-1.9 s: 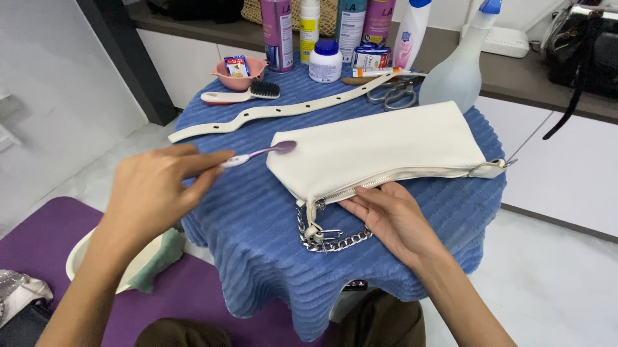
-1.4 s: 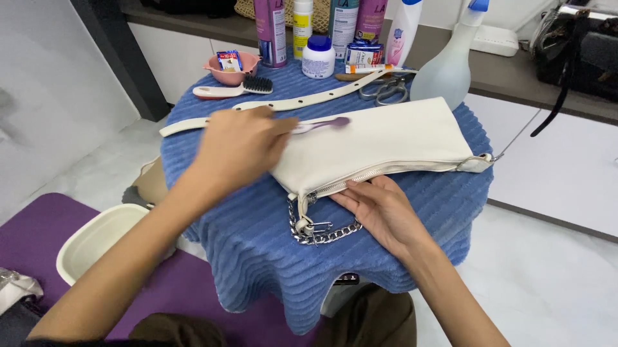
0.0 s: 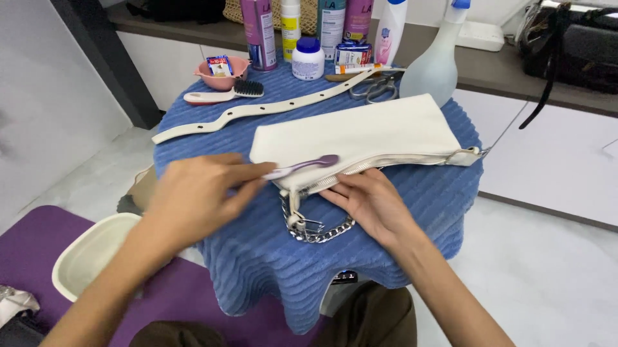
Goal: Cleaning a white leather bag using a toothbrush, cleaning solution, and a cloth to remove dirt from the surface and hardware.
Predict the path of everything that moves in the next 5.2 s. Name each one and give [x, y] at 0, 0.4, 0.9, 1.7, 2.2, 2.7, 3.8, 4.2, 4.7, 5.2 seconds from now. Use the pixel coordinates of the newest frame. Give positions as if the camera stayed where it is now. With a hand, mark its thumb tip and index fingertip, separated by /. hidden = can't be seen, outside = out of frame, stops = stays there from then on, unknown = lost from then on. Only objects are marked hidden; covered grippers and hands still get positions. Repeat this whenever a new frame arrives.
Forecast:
purple and white toothbrush: [280, 173] [120, 173] [212, 117] [202, 140] stops
white leather bag with chain: [355, 144] [285, 141] [289, 156] [289, 156] [289, 156] [296, 154] [289, 158] [286, 158] [296, 154] [294, 151]
gray-green cleaning cloth: [147, 263] [147, 263] [147, 263] [147, 263] [132, 259] [199, 177] [196, 215] [92, 120] [207, 170] [213, 155]
left hand: [258, 182]/[271, 167] [108, 183]/[128, 163] [203, 129]/[204, 131] [93, 249]/[90, 258] [113, 258]/[112, 262] [195, 242]/[220, 194] [149, 283]/[204, 233] [124, 131]/[154, 118] [225, 176]/[220, 137] [200, 133]/[206, 162]
right hand: [336, 177]/[328, 154] [267, 180]/[265, 162] [343, 198]/[319, 192] [270, 198]/[259, 189] [274, 196]/[266, 187] [269, 202]/[262, 195] [272, 206]/[291, 213] [271, 204]/[302, 219] [274, 204]/[275, 186] [274, 203]/[278, 187]

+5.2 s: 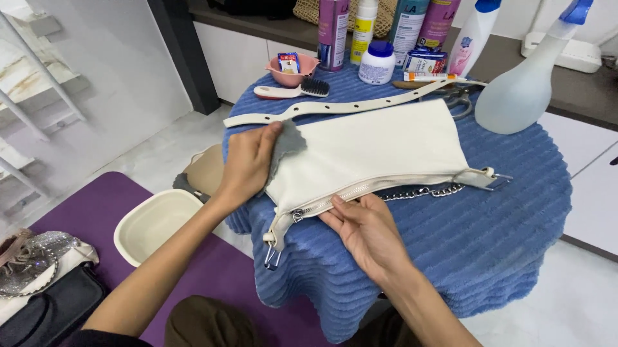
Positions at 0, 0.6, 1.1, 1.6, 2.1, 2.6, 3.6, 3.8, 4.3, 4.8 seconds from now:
white leather bag with chain: [362, 154] [371, 156] [373, 152] [363, 157] [366, 153] [355, 153] [361, 152] [353, 149] [351, 158] [348, 158]
gray-green cleaning cloth: [285, 147] [343, 163] [318, 163] [359, 148] [289, 154] [387, 122] [330, 146] [355, 147] [446, 138] [422, 118]
left hand: [277, 125]/[276, 152] [339, 145]/[352, 118] [314, 182]/[321, 142] [374, 188]/[399, 172] [283, 194]/[303, 165] [385, 139]/[403, 119] [321, 152]/[338, 132] [375, 162]/[389, 151] [462, 133]/[446, 130] [484, 162]/[460, 165]
right hand: [339, 204]/[340, 187] [337, 201]/[337, 179] [337, 199]/[338, 173] [333, 208]/[329, 181] [350, 200]/[358, 191] [337, 188]/[336, 181] [339, 189]/[341, 173] stops

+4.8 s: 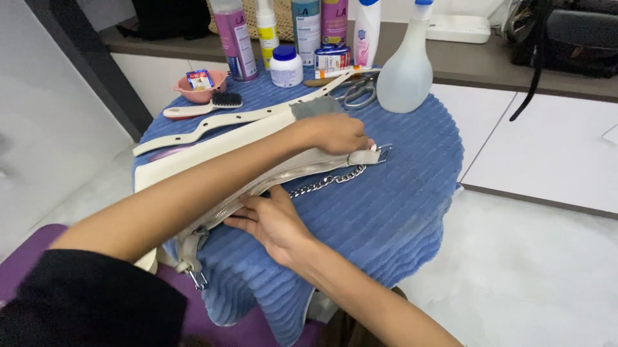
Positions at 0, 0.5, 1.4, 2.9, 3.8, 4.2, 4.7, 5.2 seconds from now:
gray-green cleaning cloth: [321, 111] [325, 127] [330, 135] [333, 129] [287, 111] [323, 151] [312, 113] [243, 133]
left hand: [372, 141]/[360, 148] [348, 160]/[356, 141] [332, 152]/[342, 138] [312, 137]/[326, 132] [279, 88]/[304, 81] [353, 138]/[344, 138] [329, 93]/[321, 94] [228, 144]/[220, 135]
right hand: [238, 198]/[249, 180] [237, 194]/[241, 178] [366, 150]/[370, 145] [371, 151]/[370, 146] [367, 152]/[362, 143] [369, 160]/[362, 149] stops

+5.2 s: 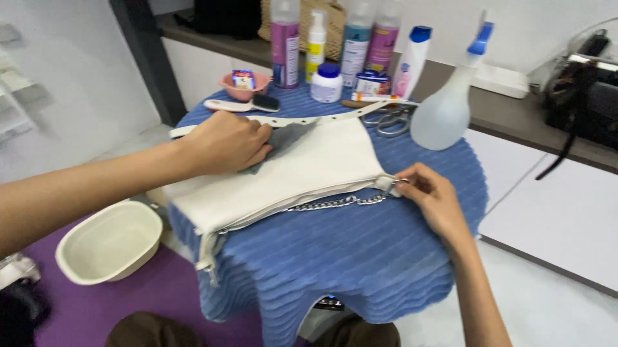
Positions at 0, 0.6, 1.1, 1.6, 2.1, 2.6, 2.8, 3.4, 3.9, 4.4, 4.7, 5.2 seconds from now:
white leather bag with chain: [280, 173] [288, 173] [318, 135] [312, 150] [316, 142] [320, 158] [317, 152] [333, 151] [334, 147] [328, 156] [333, 158] [348, 157]
gray-green cleaning cloth: [280, 141] [147, 183] [216, 187] [232, 203] [248, 218] [270, 174] [270, 171] [242, 208] [255, 208] [269, 208] [276, 208] [245, 143]
left hand: [264, 148]/[258, 138] [104, 198]/[126, 181] [227, 210]/[230, 157] [279, 185]/[274, 180] [275, 183]/[276, 178] [310, 148]/[299, 148] [311, 135]/[303, 149] [298, 210]/[284, 184] [307, 202]/[284, 176] [301, 185]/[283, 195] [324, 189]/[292, 187] [254, 134]/[268, 108]
right hand: [397, 187]/[395, 177] [342, 210]/[340, 168] [344, 74]/[336, 80] [335, 99]/[313, 84] [315, 171]/[317, 159] [323, 120]/[309, 95] [310, 149]/[332, 134] [319, 148]/[342, 134] [319, 142]/[342, 130] [294, 134]/[314, 109] [297, 136]/[311, 118] [335, 128]/[345, 146]

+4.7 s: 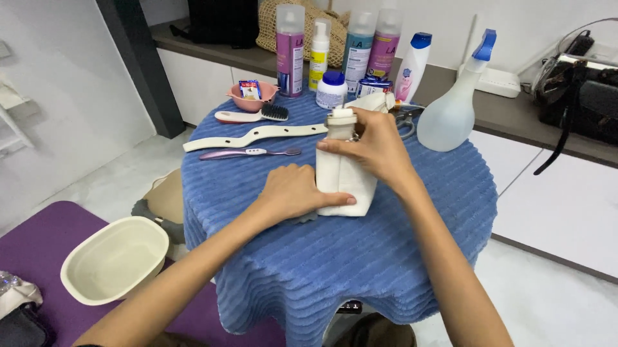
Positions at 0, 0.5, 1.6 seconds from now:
white leather bag with chain: [348, 164] [359, 162] [371, 157]
gray-green cleaning cloth: [303, 217] [278, 155] [79, 286]
left hand: [352, 195]/[315, 195] [289, 147]/[299, 121] [65, 269]/[76, 264]
right hand: [322, 145]/[334, 127] [352, 135]/[361, 152] unknown

